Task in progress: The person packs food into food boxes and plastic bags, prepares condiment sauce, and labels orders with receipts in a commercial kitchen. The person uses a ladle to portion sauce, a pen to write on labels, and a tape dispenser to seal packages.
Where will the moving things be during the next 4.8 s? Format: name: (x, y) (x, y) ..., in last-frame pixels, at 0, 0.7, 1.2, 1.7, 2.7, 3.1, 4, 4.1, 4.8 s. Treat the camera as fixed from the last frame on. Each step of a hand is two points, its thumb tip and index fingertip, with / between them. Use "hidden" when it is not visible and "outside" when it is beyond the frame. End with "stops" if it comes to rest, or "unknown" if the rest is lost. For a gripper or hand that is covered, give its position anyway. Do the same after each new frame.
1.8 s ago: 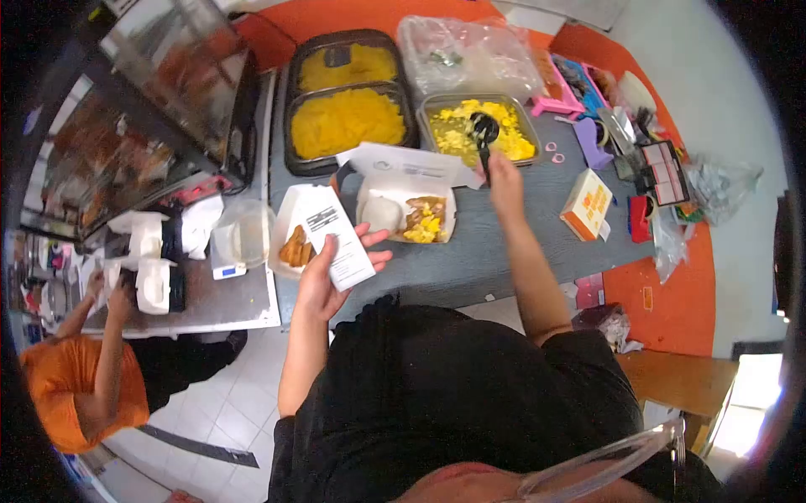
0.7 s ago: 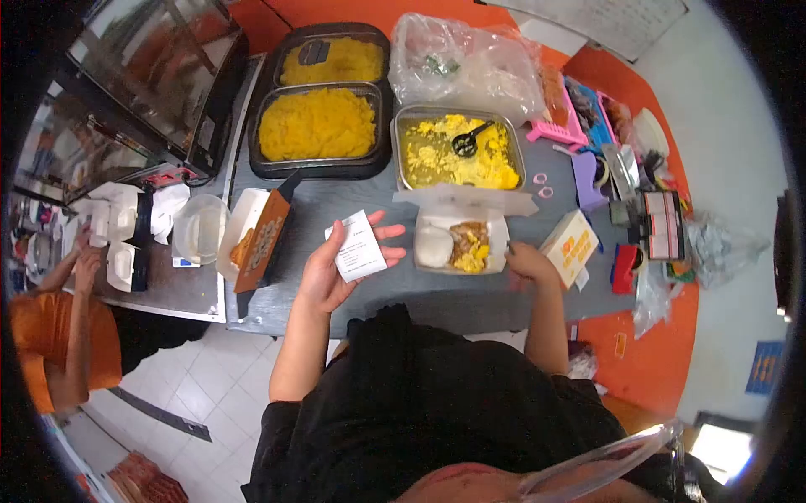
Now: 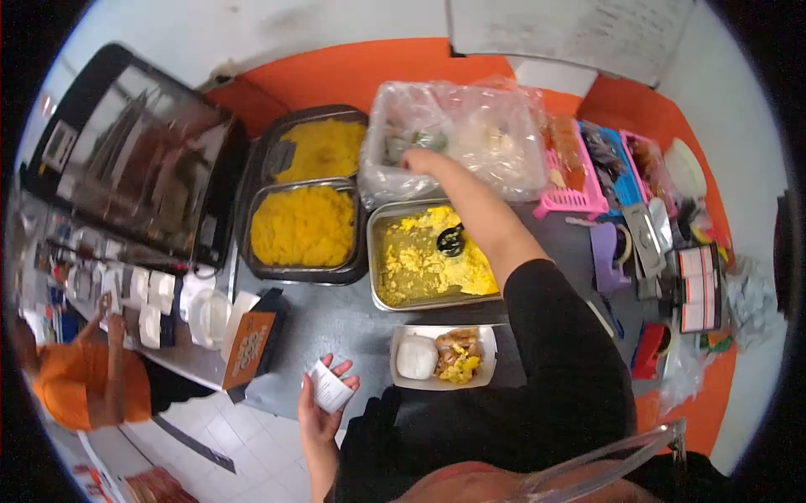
white paper receipt: (329, 386) (338, 374) (334, 377) (331, 365) (330, 398) (417, 405) (477, 384) stops
blue ballpoint pen: (609, 314) (609, 314) (609, 314) (609, 314) (609, 314) (614, 326) (530, 404) (499, 419) (477, 429)
orange sauce packet: hidden hidden hidden (545, 136) (444, 355) (440, 344) stops
left hand: (300, 373)/(330, 356) (327, 360)/(353, 347) (325, 359)/(350, 347) (323, 340)/(346, 333) (317, 417)/(330, 401) (412, 444)/(398, 413) (473, 422)/(476, 386) (472, 424)/(477, 387) unknown
right hand: (409, 173)/(401, 166) (414, 141)/(422, 140) (554, 97)/(550, 93) (551, 123)/(549, 121) (458, 343)/(466, 328) (582, 377)/(599, 372) (521, 428)/(521, 417) (494, 422)/(492, 422) (477, 426)/(478, 428)

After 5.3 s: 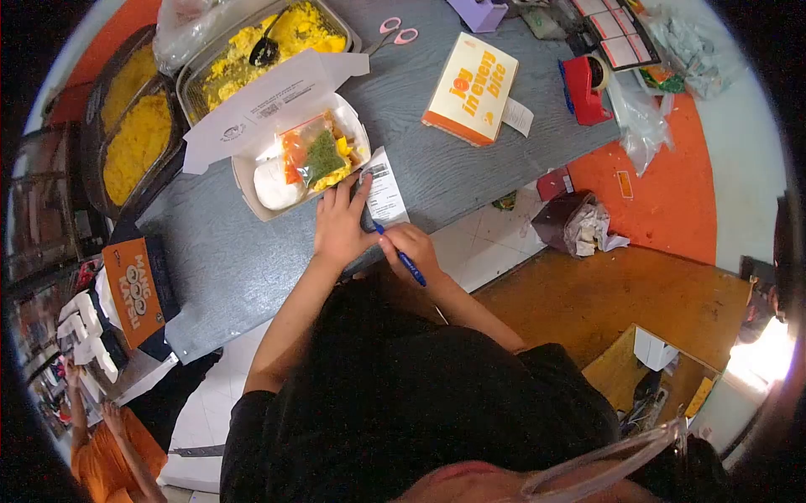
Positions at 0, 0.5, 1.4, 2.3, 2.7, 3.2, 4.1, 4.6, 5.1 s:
orange and white takeaway food box: (297, 153) (297, 153) (297, 153) (277, 238) (277, 245) (270, 248) (323, 180) stops
white paper receipt: (384, 190) (384, 190) (381, 154) (393, 148) stops
blue ballpoint pen: (402, 255) (411, 255) hidden (394, 155) stops
left hand: (384, 233)/(367, 178) (384, 232)/(368, 177) (263, 262)/(255, 260) (236, 289)/(209, 261) (246, 290)/(213, 264) (287, 250)/(268, 206) (357, 222)/(333, 192) (382, 143)/(370, 127) (375, 178)/(330, 145)
right hand: (389, 233)/(393, 238) (395, 238)/(399, 240) (357, 150)/(342, 100) (297, 223)/(270, 197) (307, 235)/(281, 208) (320, 288)/(278, 228) (600, 103)/(607, 109) (620, 112)/(612, 111) (603, 127)/(602, 127)

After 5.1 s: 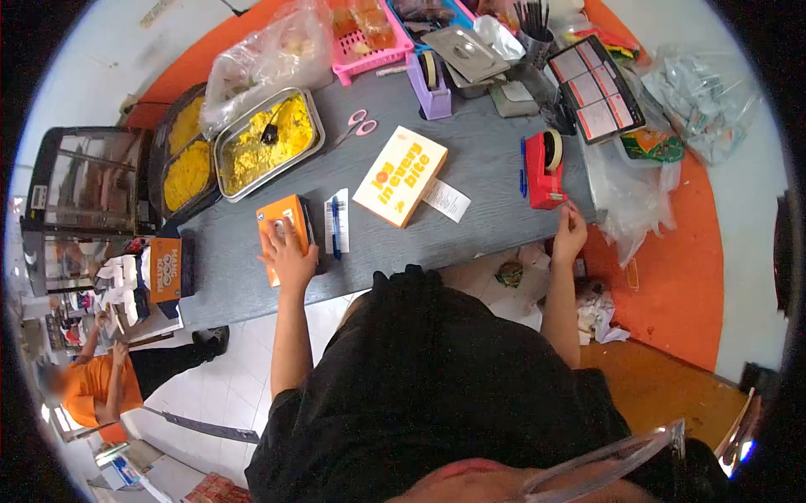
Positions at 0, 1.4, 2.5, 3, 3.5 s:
white paper receipt: (336, 221) (295, 240) (299, 234) (301, 223) (308, 230)
left hand: (314, 244)/(286, 217) (283, 255)/(280, 239) (291, 252)/(288, 236) (296, 240)/(293, 223) (295, 240)/(288, 227)
right hand: (562, 211)/(563, 210) (290, 237)/(302, 235) (545, 176)/(558, 175) (558, 207)/(557, 210) (281, 214)/(267, 186)

